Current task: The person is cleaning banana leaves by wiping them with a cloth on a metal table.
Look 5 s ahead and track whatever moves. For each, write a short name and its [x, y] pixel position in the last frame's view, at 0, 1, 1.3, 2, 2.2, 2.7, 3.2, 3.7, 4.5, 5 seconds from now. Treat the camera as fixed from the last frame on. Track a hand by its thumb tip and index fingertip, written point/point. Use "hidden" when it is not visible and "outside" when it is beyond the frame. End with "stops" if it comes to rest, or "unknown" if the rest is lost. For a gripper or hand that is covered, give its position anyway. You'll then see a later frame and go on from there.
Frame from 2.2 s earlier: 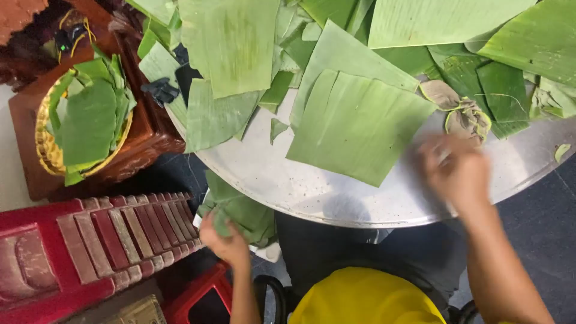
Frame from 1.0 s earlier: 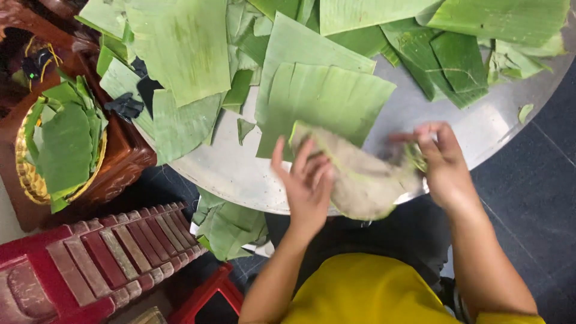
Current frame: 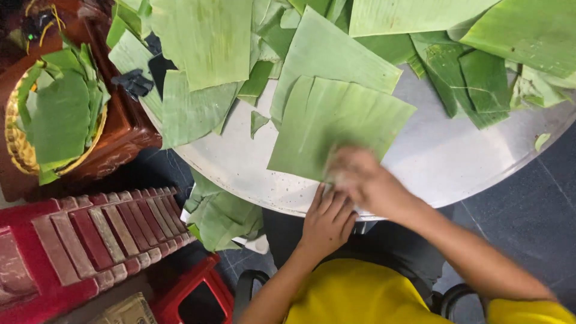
grey cloth with green trim: [337, 162] [352, 146] [332, 156] [381, 102] [307, 169] [314, 122] [282, 163] [342, 206] [469, 104] [486, 130]
split square banana leaf: [338, 128] [341, 131] [341, 125] [348, 144] [350, 143] [355, 146] [360, 142] [353, 158] [381, 189] [352, 149]
left hand: [356, 212]/[354, 198] [347, 207]/[355, 194] [337, 204]/[340, 190] [343, 212]/[348, 203] [319, 203]/[327, 193] [317, 204]/[323, 194] [288, 194]/[284, 197] [293, 193]/[297, 180] [326, 222]/[337, 221] [321, 202]/[303, 192]
right hand: [336, 183]/[333, 172] [365, 160]/[370, 162] [335, 167]/[344, 179] [380, 109]/[385, 111] [314, 175]/[319, 180] [321, 130]/[321, 122] [288, 171]/[280, 173] [352, 216]/[341, 219] [483, 100]/[482, 96] [501, 124]/[501, 125]

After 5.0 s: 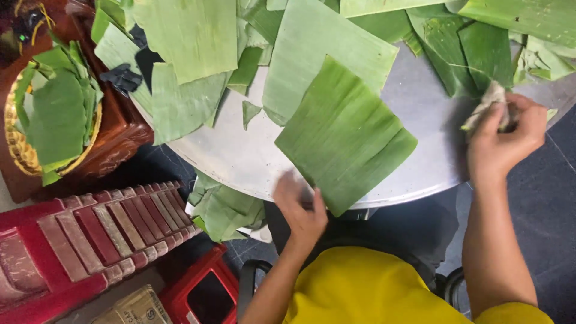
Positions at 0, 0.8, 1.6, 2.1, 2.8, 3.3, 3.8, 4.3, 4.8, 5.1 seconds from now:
grey cloth with green trim: [489, 108] [341, 155] [293, 157] [347, 192] [303, 135] [316, 138] [348, 76] [370, 126] [323, 170] [330, 104]
split square banana leaf: [347, 135] [343, 133] [345, 129] [341, 132] [352, 144] [354, 146] [329, 207] [220, 216] [229, 205] [229, 205]
pale ribbed banana leaf: [326, 50] [326, 50] [326, 50] [326, 50] [326, 50] [326, 50] [322, 69] [342, 117] [360, 133] [361, 134]
left hand: [317, 191]/[298, 182] [329, 210]/[338, 206] [319, 193]/[273, 141] [313, 200]/[312, 164] [338, 208]/[340, 194] [336, 208]/[340, 188] [267, 242]/[275, 236] [199, 237]/[188, 251] [348, 213]/[341, 198] [345, 208]/[343, 194]
right hand: [503, 100]/[503, 102] [346, 165]/[350, 168] [296, 168]/[295, 167] [361, 205]/[350, 197] [311, 141]/[308, 137] [328, 154]/[324, 148] [356, 82]/[348, 75] [372, 132]/[371, 123] [344, 187]/[327, 179] [335, 117]/[333, 113]

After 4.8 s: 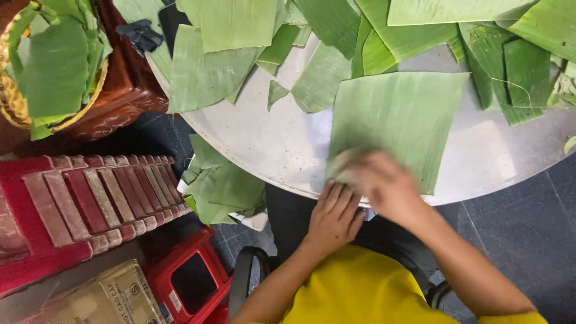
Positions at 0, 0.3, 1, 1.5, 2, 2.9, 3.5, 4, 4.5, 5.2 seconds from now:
grey cloth with green trim: [344, 164] [359, 98] [321, 162] [368, 79] [371, 109] [352, 97] [371, 170] [369, 129] [378, 172] [425, 185]
left hand: [364, 210]/[360, 194] [360, 206]/[362, 190] [346, 196]/[344, 185] [348, 194]/[345, 180] [350, 195]/[350, 179] [350, 195]/[347, 181] [348, 195]/[353, 183] [353, 197]/[361, 189] [381, 190]/[373, 159] [388, 198]/[382, 154]
right hand: [362, 184]/[348, 173] [361, 112]/[361, 107] [330, 171]/[327, 169] [367, 90]/[371, 88] [375, 130]/[373, 120] [362, 114]/[362, 108] [377, 183]/[360, 178] [376, 152]/[375, 138] [377, 188]/[369, 180] [428, 186]/[417, 172]

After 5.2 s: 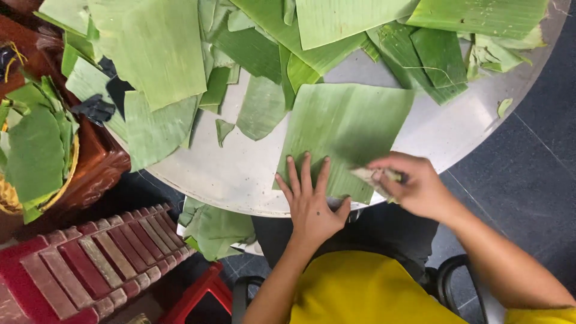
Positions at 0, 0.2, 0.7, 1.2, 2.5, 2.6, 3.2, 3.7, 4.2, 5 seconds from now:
grey cloth with green trim: [376, 179] [369, 148] [399, 94] [386, 70] [497, 102] [487, 100] [475, 101] [322, 161] [358, 98] [316, 114]
pale ribbed banana leaf: [344, 140] [343, 140] [340, 141] [340, 140] [393, 141] [380, 152] [342, 139] [329, 122] [325, 124] [330, 131]
left hand: [348, 200]/[329, 160] [347, 197]/[328, 164] [359, 194]/[323, 151] [357, 200]/[317, 159] [291, 177]/[297, 173] [293, 172]/[293, 165] [295, 167]/[285, 149] [342, 207]/[340, 193] [299, 160]/[286, 133] [326, 194]/[316, 186]
right hand: [380, 180]/[366, 170] [382, 153]/[382, 137] [388, 110]/[393, 112] [326, 156]/[321, 152] [512, 100]/[513, 87] [498, 100]/[498, 88] [489, 101]/[487, 92] [333, 175]/[339, 177] [360, 114]/[362, 111] [319, 129]/[323, 131]

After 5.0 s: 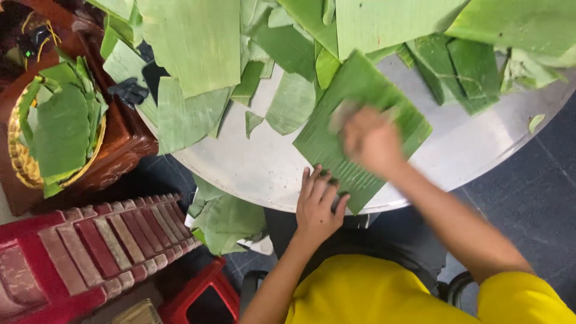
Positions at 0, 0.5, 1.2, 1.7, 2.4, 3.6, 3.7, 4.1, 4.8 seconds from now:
grey cloth with green trim: [347, 115] [358, 79] [341, 134] [414, 132] [477, 106] [336, 178] [326, 184] [335, 187] [328, 115]
pale ribbed banana leaf: [363, 131] [365, 150] [367, 145] [359, 150] [236, 214] stops
wide pale banana leaf with dark spot: [394, 23] [394, 23] [394, 23] [394, 23] [408, 5] [327, 147] [327, 148] [325, 148] [321, 147]
left hand: [350, 194]/[341, 185] [342, 199]/[335, 192] [339, 201]/[312, 173] [342, 205]/[329, 180] [187, 247]/[190, 251] [355, 214]/[351, 195] [353, 214]/[349, 199] [353, 215]/[350, 202] [343, 214]/[338, 194]
right hand: [347, 130]/[351, 133] [359, 92]/[359, 87] [351, 153]/[357, 152] [415, 156]/[422, 152] [360, 89]/[355, 64] [352, 203]/[345, 190] [338, 195]/[351, 199] [348, 197]/[359, 202] [340, 122]/[330, 115]

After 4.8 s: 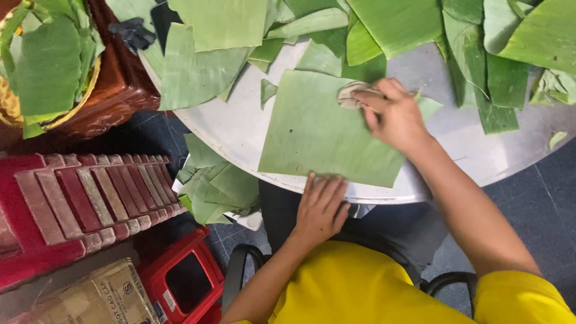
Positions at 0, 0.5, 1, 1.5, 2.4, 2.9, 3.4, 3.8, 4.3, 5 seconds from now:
grey cloth with green trim: [355, 95] [315, 91] [292, 121] [272, 145] [280, 155] [270, 148] [292, 106] [353, 130] [345, 172] [484, 125]
wide pale banana leaf with dark spot: [340, 129] [340, 129] [338, 127] [340, 123] [345, 132] [349, 134] [353, 140] [352, 140] [352, 136] [406, 168]
left hand: [349, 202]/[349, 181] [311, 190]/[306, 172] [308, 187]/[307, 174] [307, 186]/[304, 177] [292, 176]/[287, 175] [303, 172]/[288, 169] [303, 174]/[287, 172] [316, 176]/[297, 158] [312, 175]/[310, 151] [356, 204]/[360, 206]
right hand: [362, 106]/[353, 97] [323, 105]/[317, 97] [304, 131]/[305, 127] [283, 158]/[278, 151] [300, 167]/[293, 165] [276, 158]/[272, 156] [295, 123]/[292, 120] [352, 151]/[351, 142] [340, 195]/[336, 189] [470, 141]/[479, 124]

